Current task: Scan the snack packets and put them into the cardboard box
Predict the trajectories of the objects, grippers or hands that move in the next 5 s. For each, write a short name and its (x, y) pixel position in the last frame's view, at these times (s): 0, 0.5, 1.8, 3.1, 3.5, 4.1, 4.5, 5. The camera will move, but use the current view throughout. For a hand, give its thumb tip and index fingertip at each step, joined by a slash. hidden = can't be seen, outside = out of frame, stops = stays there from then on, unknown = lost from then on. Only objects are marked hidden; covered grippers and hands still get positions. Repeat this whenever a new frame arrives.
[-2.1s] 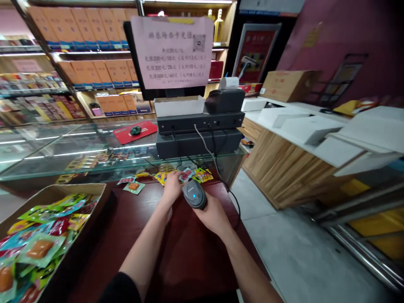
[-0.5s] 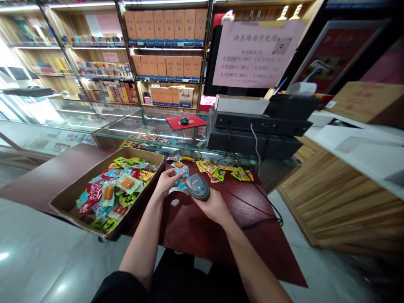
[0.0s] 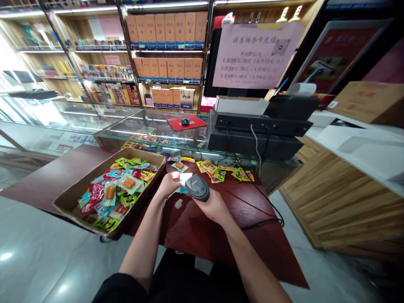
gray handheld barcode scanner: (198, 188) (187, 185) (244, 189) (254, 192) (222, 184) (251, 187) (259, 192) (259, 203)
blue snack packet: (183, 179) (157, 166) hidden hidden hidden hidden hidden hidden
yellow snack packet: hidden hidden (210, 164) (230, 167) (155, 149) hidden hidden hidden
left hand: (188, 183)/(187, 177) (158, 166)/(155, 161) (213, 167)/(206, 161) (230, 167)/(223, 163) (157, 151)/(150, 150) (208, 168)/(203, 163) (227, 177)/(221, 171) (225, 181)/(224, 176)
right hand: (194, 197)/(194, 190) (185, 196)/(184, 189) (242, 197)/(242, 189) (243, 199)/(244, 190) (218, 194)/(218, 186) (244, 194)/(245, 186) (252, 200)/(256, 191) (255, 212)/(256, 201)

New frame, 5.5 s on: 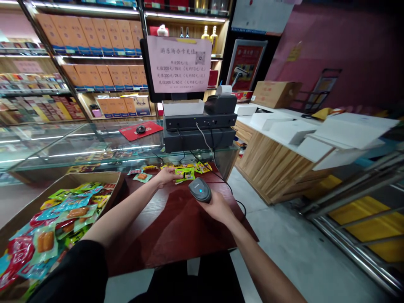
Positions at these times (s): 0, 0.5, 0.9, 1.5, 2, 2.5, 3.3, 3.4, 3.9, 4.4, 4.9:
gray handheld barcode scanner: (200, 190) (196, 181) (193, 181) (188, 185) (202, 184) (201, 188) (200, 190) (200, 189) (200, 190) (199, 190) (193, 192)
lime green snack packet: (185, 173) (183, 166) (170, 166) hidden hidden hidden hidden hidden hidden hidden hidden
yellow snack packet with red and white face: hidden (177, 177) (177, 177) (177, 177) (177, 177) (178, 179) (180, 181) (180, 181) (181, 183) (181, 181) (130, 174)
left hand: (185, 178)/(184, 173) (183, 170)/(180, 165) (170, 169)/(167, 166) (70, 182)/(69, 179) (175, 181)/(174, 175) (179, 186)/(180, 182) unknown
right hand: (199, 199)/(198, 192) (194, 189)/(195, 183) (192, 190)/(192, 183) (188, 194)/(187, 187) (202, 193)/(201, 187) (202, 198)/(200, 193) (202, 199)/(199, 193) (201, 199)/(199, 193) (201, 199)/(199, 193) (200, 200)/(198, 195) (195, 201)/(192, 195)

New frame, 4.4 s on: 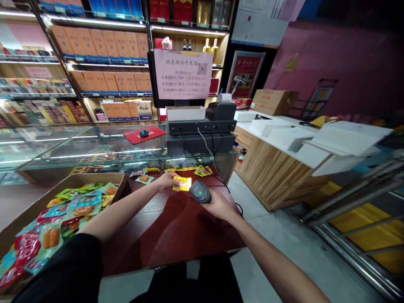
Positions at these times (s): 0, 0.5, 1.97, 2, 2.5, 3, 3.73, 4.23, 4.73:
yellow snack packet with red and white face: (182, 183) (134, 175) hidden hidden hidden hidden hidden hidden hidden
yellow snack packet: (170, 171) (170, 171) (173, 181) (173, 182) (185, 183) (185, 184) (115, 171) hidden hidden
left hand: (185, 186)/(182, 180) (134, 177)/(131, 172) (177, 181)/(172, 177) (177, 182)/(172, 178) (185, 183)/(181, 179) (184, 183)/(182, 178) (111, 171)/(107, 169) (134, 165)/(131, 167) (190, 169)/(188, 168)
right hand: (201, 201)/(199, 197) (196, 203)/(193, 196) (205, 208)/(201, 201) (205, 208)/(201, 201) (201, 205)/(199, 198) (201, 203)/(200, 198) (196, 205)/(194, 199) (198, 205)/(195, 199) (210, 204)/(207, 196)

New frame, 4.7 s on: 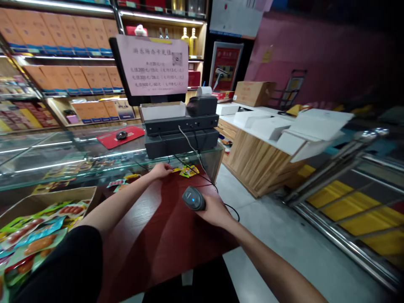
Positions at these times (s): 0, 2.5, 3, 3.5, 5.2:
gray handheld barcode scanner: (193, 199) (181, 189) (202, 189) (212, 189) (184, 194)
long yellow snack stick packet: (175, 170) (50, 216) stops
yellow snack packet: (194, 170) (194, 170) (194, 170) (194, 170) (157, 181)
right hand: (196, 209)/(193, 201) (183, 199)/(180, 191) (202, 199)/(200, 192) (213, 200)/(211, 193) (183, 205)/(182, 196)

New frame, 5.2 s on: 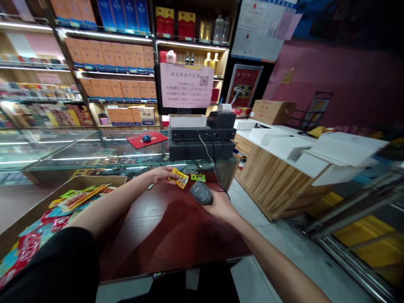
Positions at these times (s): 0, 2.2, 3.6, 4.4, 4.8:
gray handheld barcode scanner: (201, 194) (205, 193) (173, 204) (186, 196) (194, 191)
lime green snack packet: (198, 178) (185, 176) (110, 180) hidden hidden
left hand: (180, 177)/(178, 173) (185, 176)/(180, 175) (106, 180)/(103, 180) (156, 173)/(152, 174) (158, 173)/(150, 172)
right hand: (200, 203)/(199, 196) (206, 203)/(205, 196) (176, 214)/(173, 209) (188, 205)/(185, 198) (196, 200)/(193, 194)

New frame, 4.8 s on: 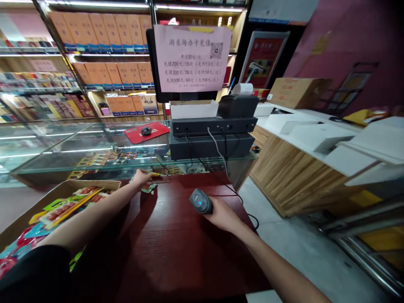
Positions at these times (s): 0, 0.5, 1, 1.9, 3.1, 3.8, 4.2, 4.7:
gray handheld barcode scanner: (201, 201) (198, 202) (193, 208) (180, 210) (199, 210) (199, 213) (188, 211) (178, 209)
small yellow snack packet: (155, 174) (160, 175) (167, 189) (135, 193) hidden hidden hidden hidden
green packet with orange snack: (149, 187) (149, 187) hidden hidden (152, 189) (169, 193) (163, 194) (156, 200)
left hand: (159, 175)/(150, 172) (157, 179)/(155, 177) (163, 187)/(157, 189) (130, 190)/(121, 192) (159, 195)/(153, 185) (168, 200)/(170, 194) (164, 196)/(160, 191) (160, 200)/(159, 197)
right hand: (204, 213)/(200, 204) (201, 213)/(198, 204) (194, 222)/(192, 211) (182, 224)/(180, 214) (201, 224)/(200, 214) (202, 228)/(199, 218) (189, 225)/(187, 215) (178, 225)/(177, 214)

